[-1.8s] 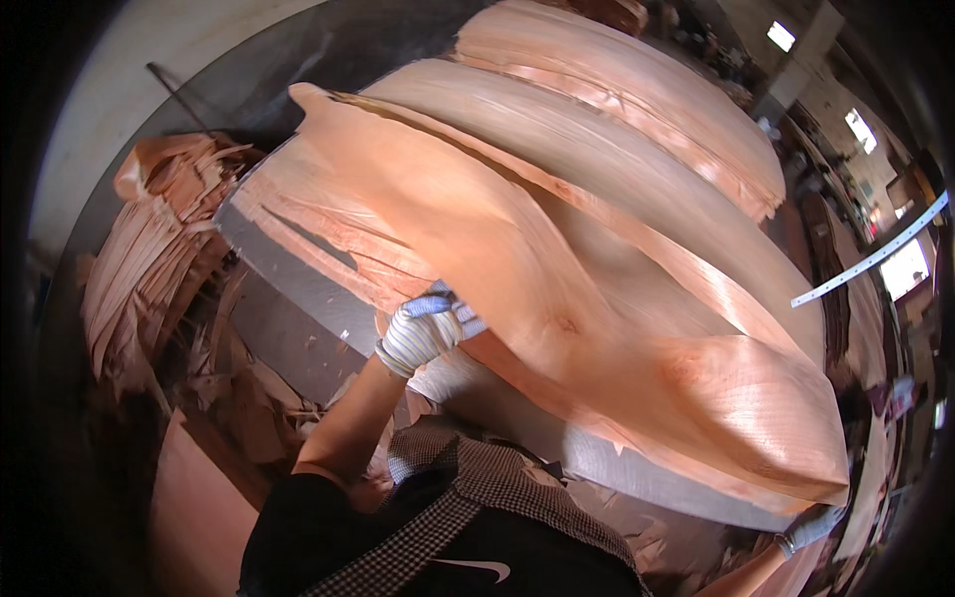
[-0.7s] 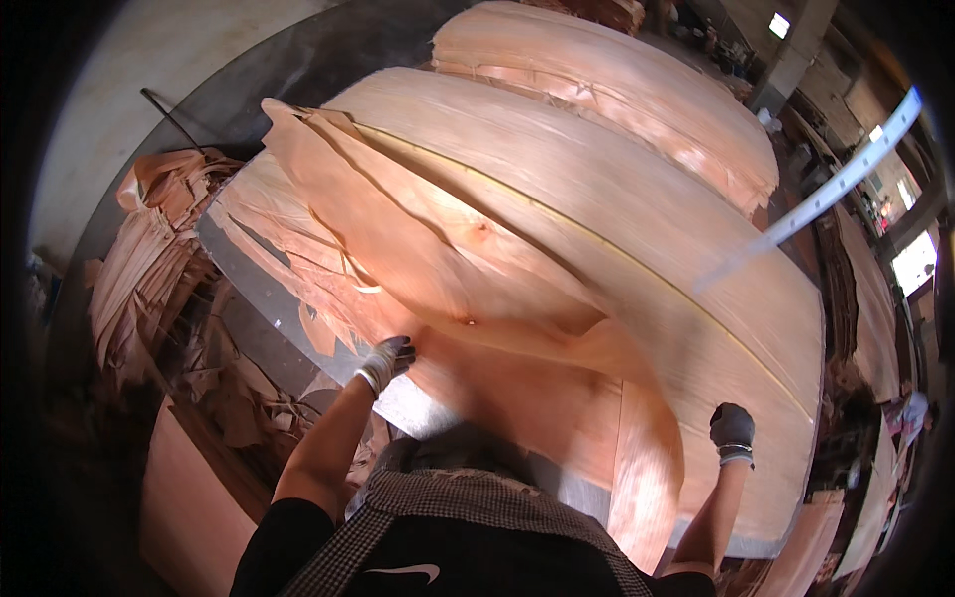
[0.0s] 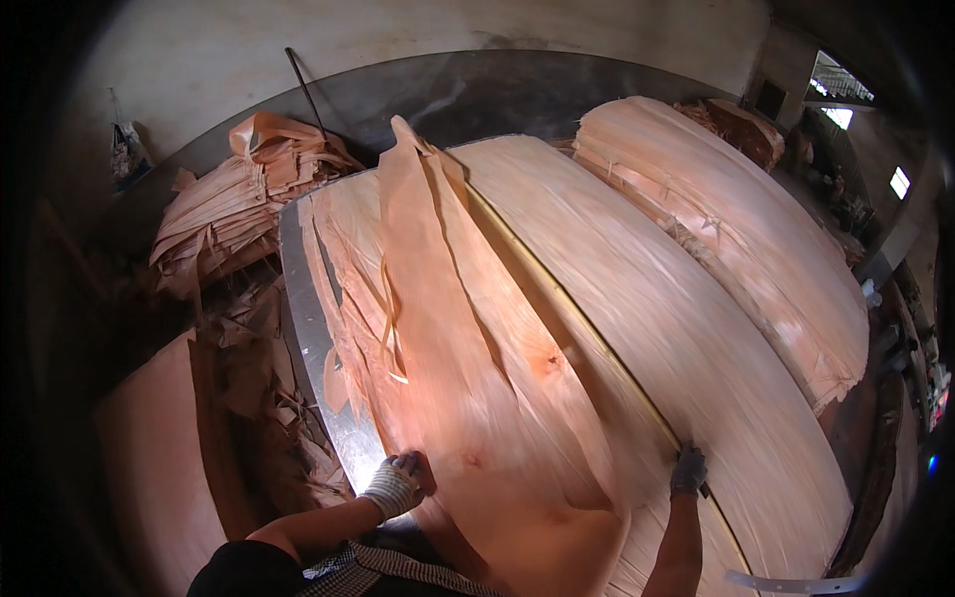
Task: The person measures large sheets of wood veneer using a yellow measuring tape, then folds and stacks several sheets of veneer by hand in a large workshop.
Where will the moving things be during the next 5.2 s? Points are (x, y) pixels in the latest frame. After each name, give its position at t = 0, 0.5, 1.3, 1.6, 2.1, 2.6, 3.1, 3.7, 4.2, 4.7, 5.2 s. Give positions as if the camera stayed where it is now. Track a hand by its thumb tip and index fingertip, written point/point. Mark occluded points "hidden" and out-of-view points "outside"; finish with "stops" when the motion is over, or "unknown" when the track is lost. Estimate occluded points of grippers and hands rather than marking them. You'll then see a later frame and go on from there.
long reddish wood veneer sheet: (492, 410) (499, 407) (509, 433) (546, 440) (559, 444) (566, 444) (525, 549) (515, 484) (485, 442) (449, 360) (464, 283)
long thin yellow measuring stick: (604, 343) (607, 376) (641, 356) stops
small black utility knife: hidden hidden outside outside outside outside outside outside outside (473, 553) (532, 570)
left hand: (422, 493)/(417, 468) (429, 493)/(424, 461) (427, 473)/(428, 454) (453, 482)/(466, 468) (473, 410)/(491, 416) (487, 381)/(504, 394) (474, 371)/(487, 380) (413, 407)/(431, 408) (480, 538)/(484, 549) (392, 357)/(399, 379) (445, 322)/(448, 283)
right hand: (687, 458)/(691, 444) outside outside outside outside outside outside unknown

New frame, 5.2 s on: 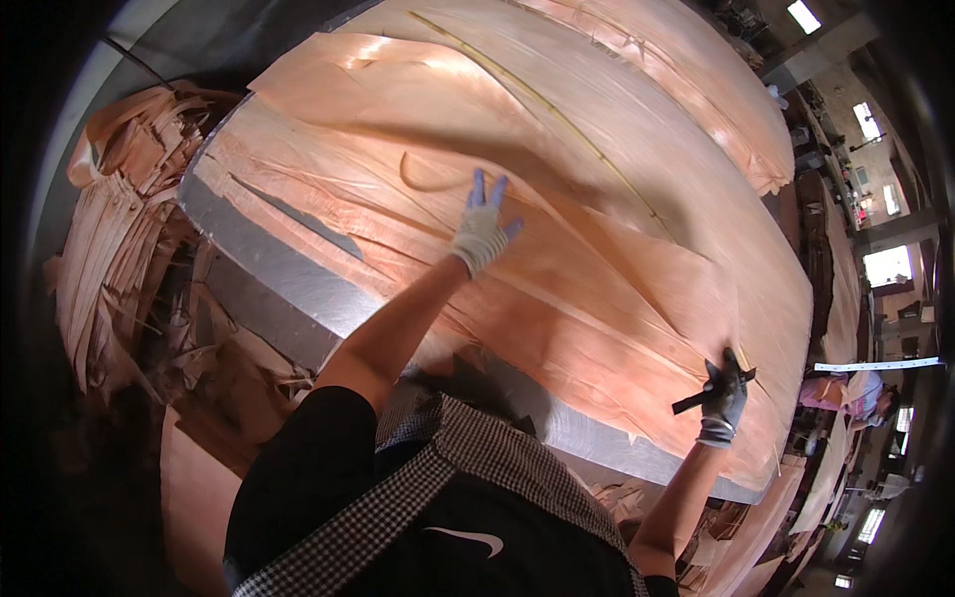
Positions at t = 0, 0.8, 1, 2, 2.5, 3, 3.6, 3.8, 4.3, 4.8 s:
long reddish wood veneer sheet: (530, 172) (497, 200) (484, 217) (597, 336) (607, 373) (614, 370) (531, 328) (534, 339) (486, 320) (479, 311)
small black utility knife: (704, 396) (678, 413) (647, 424) (635, 453) (632, 475) (685, 467) hidden hidden hidden hidden
left hand: (522, 220)/(502, 176) (390, 127)/(383, 124) (344, 143)/(332, 127) (350, 266)/(359, 265) (385, 295)/(393, 295) (371, 296)/(382, 297) (351, 299)/(346, 297) (311, 299)/(317, 294) (336, 306)/(345, 300) (256, 215)/(268, 205)
right hand: (731, 365)/(728, 352) (698, 383)/(698, 371) (669, 395)/(668, 385) (660, 432)/(660, 427) (653, 462)/(656, 457) (684, 458)/(680, 454) (682, 334)/(685, 327) (705, 349)/(703, 346) (744, 364)/(745, 360) (616, 418)/(615, 415)

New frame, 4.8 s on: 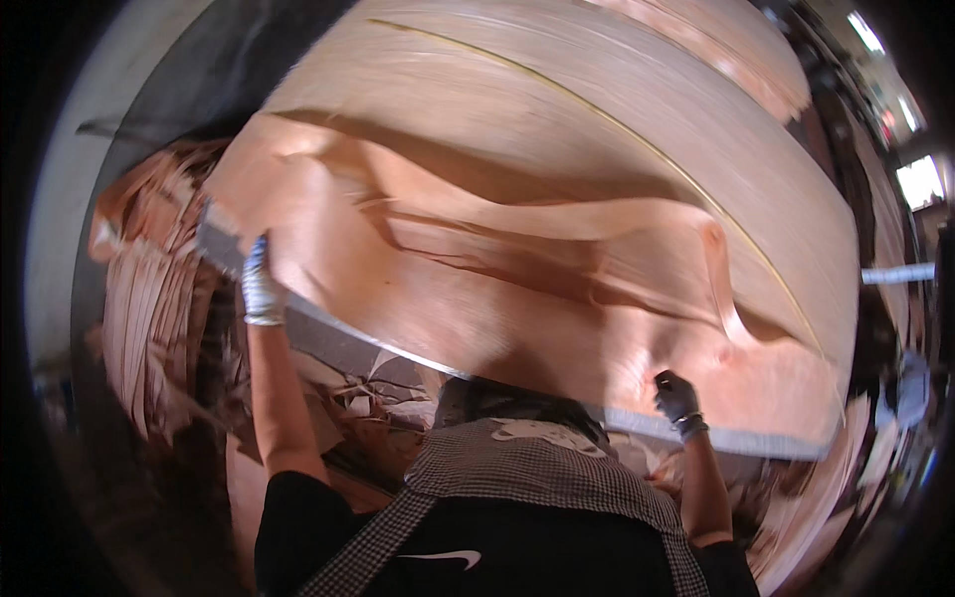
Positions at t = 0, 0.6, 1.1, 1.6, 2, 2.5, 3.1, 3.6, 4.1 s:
long reddish wood veneer sheet: (485, 291) (625, 324) (643, 343) (688, 361) (679, 357) (686, 364) (679, 362) (495, 290) (409, 276)
small black utility knife: hidden (669, 436) (704, 428) (724, 450) (719, 445) (713, 453) hidden hidden hidden
left hand: (259, 243)/(271, 231) (234, 190)/(242, 183) (307, 296)/(315, 275) (380, 295)/(398, 286) (368, 307)/(380, 303) (398, 325)/(411, 323) (420, 340)/(434, 334) (333, 314)/(334, 303) (258, 200)/(265, 205)
right hand: (659, 385)/(657, 382) (694, 423)/(698, 415) (718, 423)/(721, 417) (744, 437)/(746, 433) (734, 433)/(736, 425) (731, 444)/(731, 439) (732, 440)/(733, 437) (657, 406)/(659, 396) (621, 400)/(630, 386)

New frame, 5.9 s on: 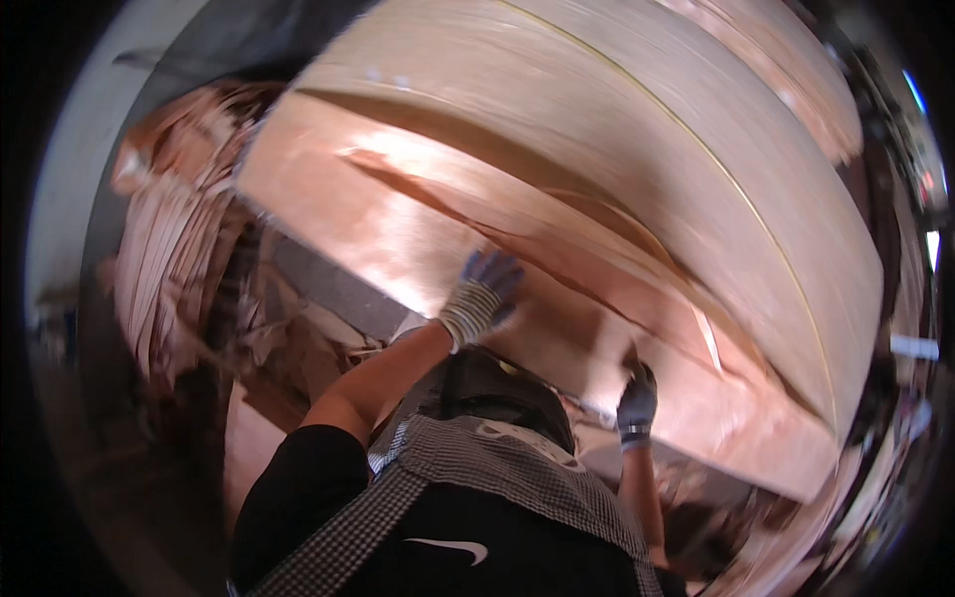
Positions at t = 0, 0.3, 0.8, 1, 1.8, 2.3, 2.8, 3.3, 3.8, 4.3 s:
long reddish wood veneer sheet: (530, 284) (501, 264) (383, 208) stops
small black utility knife: hidden hidden hidden hidden hidden hidden (383, 173) (289, 127) (390, 206) (413, 224)
left hand: (511, 306)/(518, 273) (433, 290)/(436, 255) (286, 199)/(264, 192) (286, 199)/(263, 193) (370, 223)/(376, 191) (296, 156)/(291, 143) (289, 146)/(286, 135) (281, 142)/(270, 132) (281, 141)/(272, 131) (385, 224)/(385, 203)
right hand: (632, 377)/(633, 361) (611, 348)/(607, 331) (457, 273)/(449, 258) (421, 266)/(419, 252) (435, 259)/(441, 247) (441, 256)/(443, 249) (380, 179)/(384, 174) (290, 132)/(297, 125) (390, 203)/(400, 199) (430, 233)/(429, 226)

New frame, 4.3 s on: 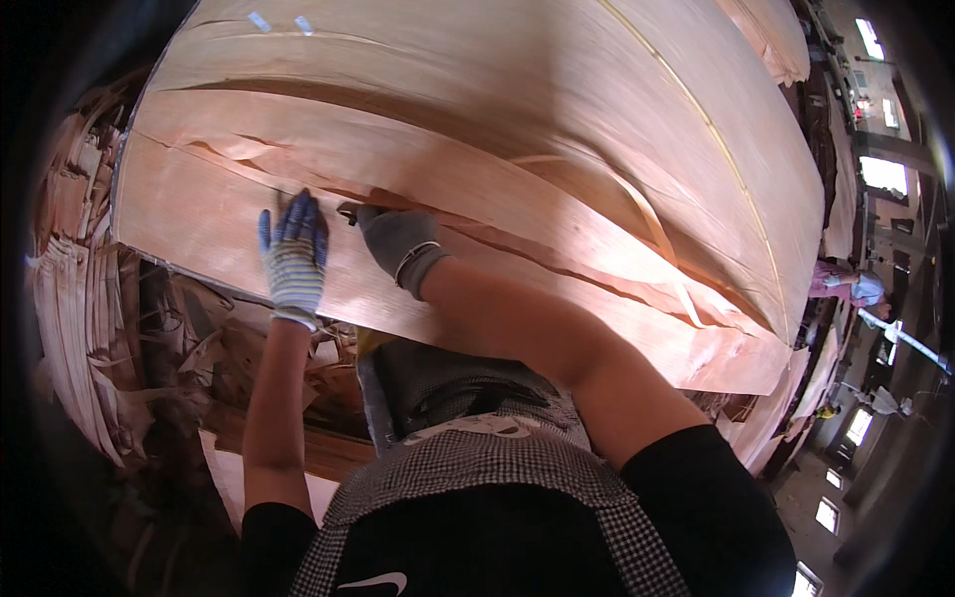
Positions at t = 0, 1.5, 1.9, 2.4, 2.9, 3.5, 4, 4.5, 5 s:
small black utility knife: (354, 213) (726, 348) (726, 338) (763, 367) (784, 362) (772, 393) (751, 436) (709, 370) (723, 315)
long narrow veneer strip: (500, 187) (500, 187) (500, 187) (500, 187) (738, 321) (794, 304) (784, 401) (764, 393) (731, 256)
left hand: (319, 226)/(312, 197) (629, 318)/(628, 304) (713, 359)/(721, 346) (693, 353)/(698, 338) (712, 354)/(706, 344) (714, 353)/(712, 342) (758, 437)/(757, 424) (629, 581)/(618, 578) (399, 557)/(392, 556)
right hand: (381, 222)/(375, 211) (731, 348)/(728, 341) (729, 342)/(727, 336) (764, 371)/(765, 368) (784, 363)/(785, 359) (828, 366)/(828, 360) (748, 440)/(748, 436) (734, 346)/(708, 347) (760, 278)/(746, 282)

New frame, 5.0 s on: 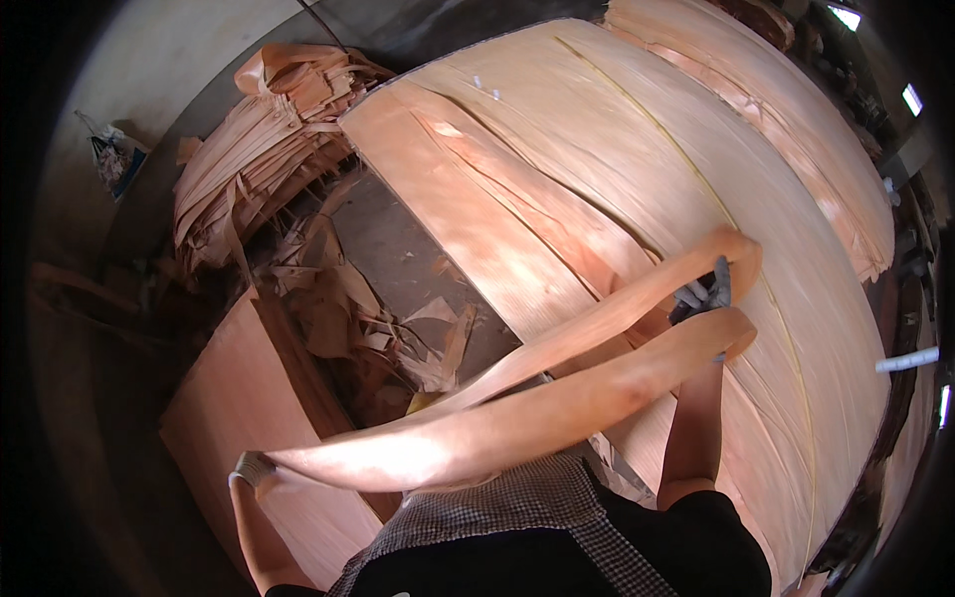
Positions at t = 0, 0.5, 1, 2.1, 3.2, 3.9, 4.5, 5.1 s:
small black utility knife: (686, 306) (422, 121) (383, 72) (387, 61) (383, 104) (386, 117) (349, 81) (322, 55)
long narrow veneer strip: (701, 261) (424, 59) (389, 54) (404, 54) (454, 95) (446, 92) (434, 86) (386, 20)
short veneer offcut: hidden hidden hidden hidden (364, 113) (372, 60) (223, 37) hidden
left hand: (274, 469)/(270, 465) (322, 169)/(332, 153) (345, 151)/(358, 158) (355, 87)/(375, 87) (354, 129)/(357, 130) (381, 42)/(382, 41) (194, 89)/(192, 94) (247, 86)/(245, 86)
right hand: (718, 261)/(706, 267) (416, 91)/(422, 98) (371, 71)/(378, 76) (380, 68)/(383, 73) (383, 106)/(389, 104) (386, 116)/(391, 116) (404, 111)/(410, 113) (320, 55)/(321, 56)

